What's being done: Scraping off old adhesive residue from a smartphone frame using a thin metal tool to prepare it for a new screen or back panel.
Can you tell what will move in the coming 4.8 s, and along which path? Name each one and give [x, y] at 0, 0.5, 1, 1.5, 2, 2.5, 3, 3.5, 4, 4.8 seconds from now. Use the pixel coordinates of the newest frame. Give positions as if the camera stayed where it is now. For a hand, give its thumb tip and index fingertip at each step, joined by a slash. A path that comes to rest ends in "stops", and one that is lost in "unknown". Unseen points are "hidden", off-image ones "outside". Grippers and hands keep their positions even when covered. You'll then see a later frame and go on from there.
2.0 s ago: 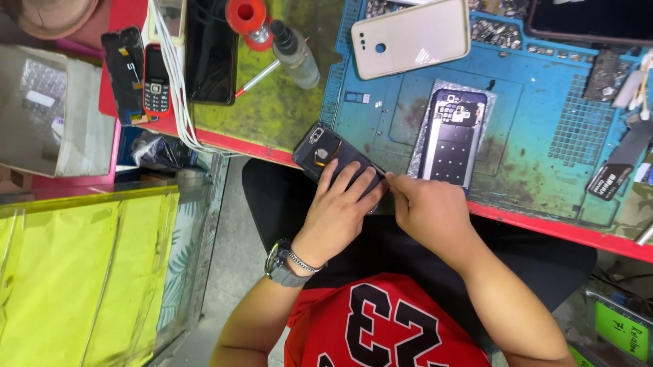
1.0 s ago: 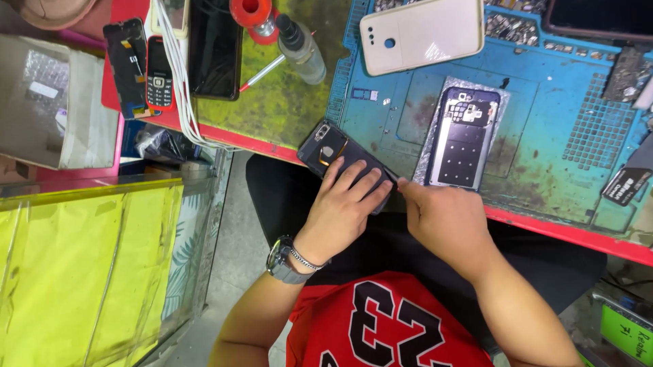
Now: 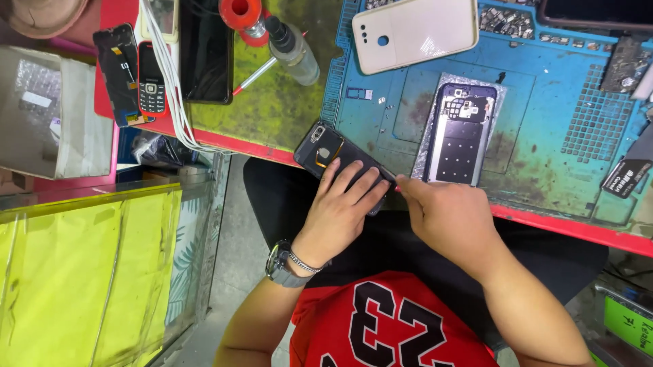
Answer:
thin metal scraping tool: [392, 175] [382, 166] [389, 172] [392, 177] [390, 174] [381, 165] [382, 167] [388, 173] [384, 173] [384, 169]
right hand: [409, 192]/[400, 188] [399, 182]/[391, 181] [405, 188]/[397, 188] [408, 198]/[397, 190] [406, 198]/[392, 184] [398, 187]/[386, 179] [399, 189]/[387, 178] [405, 195]/[393, 183] [403, 197]/[389, 182] [401, 193]/[386, 178]

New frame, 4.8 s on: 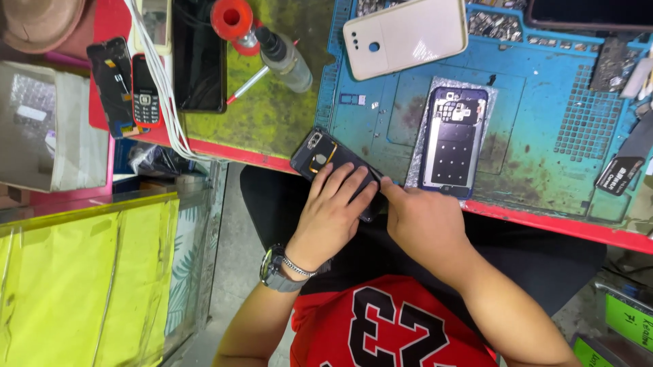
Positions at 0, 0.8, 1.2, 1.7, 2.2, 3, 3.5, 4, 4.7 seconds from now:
dark smartphone with back cover removed: [338, 173] [339, 175] [339, 173] [339, 172] [339, 172] [339, 173] [351, 178] stops
thin metal scraping tool: [379, 175] [367, 167] [370, 167] [378, 178] [376, 172] [362, 158] [397, 188] [385, 178] [388, 178]
left hand: [357, 205]/[377, 184] [358, 209]/[377, 188] [357, 207]/[375, 188] [361, 205]/[377, 186] [361, 203]/[376, 186] [361, 208]/[375, 190] [367, 200]/[384, 185] stops
right hand: [396, 198]/[381, 184] [386, 190]/[373, 176] [388, 189]/[374, 176] [396, 203]/[381, 186] [394, 194]/[381, 184] [379, 179]/[368, 170] [410, 213]/[402, 198] [398, 197]/[388, 186] [402, 197]/[389, 189]

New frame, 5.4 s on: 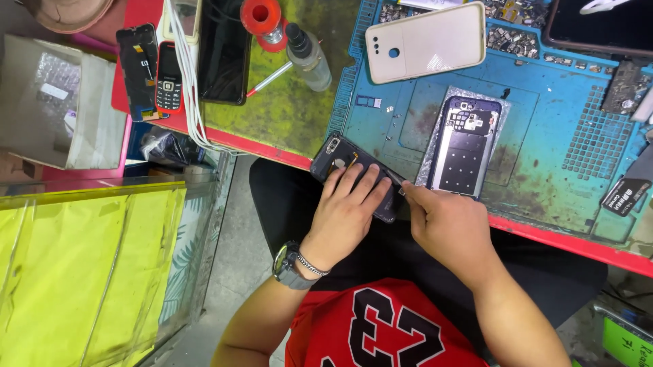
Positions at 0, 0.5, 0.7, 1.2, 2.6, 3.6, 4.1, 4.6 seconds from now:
thin metal scraping tool: [399, 180] [395, 172] [401, 179] [393, 166] [386, 173] [388, 179] [385, 175] [374, 166]
right hand: [413, 198]/[403, 195] [412, 190]/[404, 188] [420, 194]/[411, 194] [408, 190]/[398, 180] [404, 188]/[399, 194] [402, 209]/[390, 189] [404, 201]/[389, 187] [392, 189]/[378, 173]

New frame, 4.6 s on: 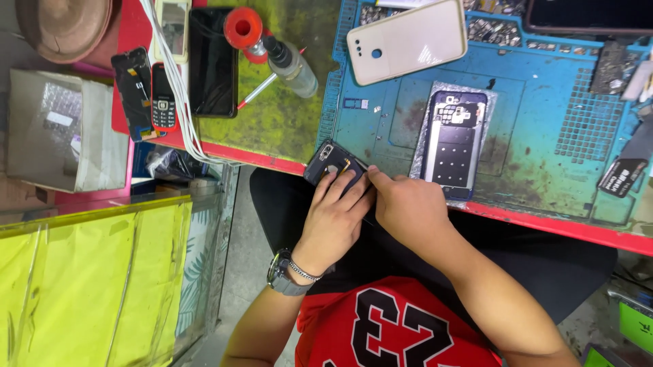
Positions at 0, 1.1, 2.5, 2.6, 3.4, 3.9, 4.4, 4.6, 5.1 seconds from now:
thin metal scraping tool: [365, 166] [378, 179] [368, 162] [374, 174] [369, 165] [365, 167] [378, 181] [373, 177] [374, 177]
right hand: [385, 187]/[370, 173] [400, 198]/[384, 188] [385, 185]/[371, 169] [392, 199]/[378, 181] [385, 187]/[372, 172] [384, 185]/[371, 172] [397, 206]/[383, 193] [390, 202]/[376, 186] [389, 203]/[379, 184]

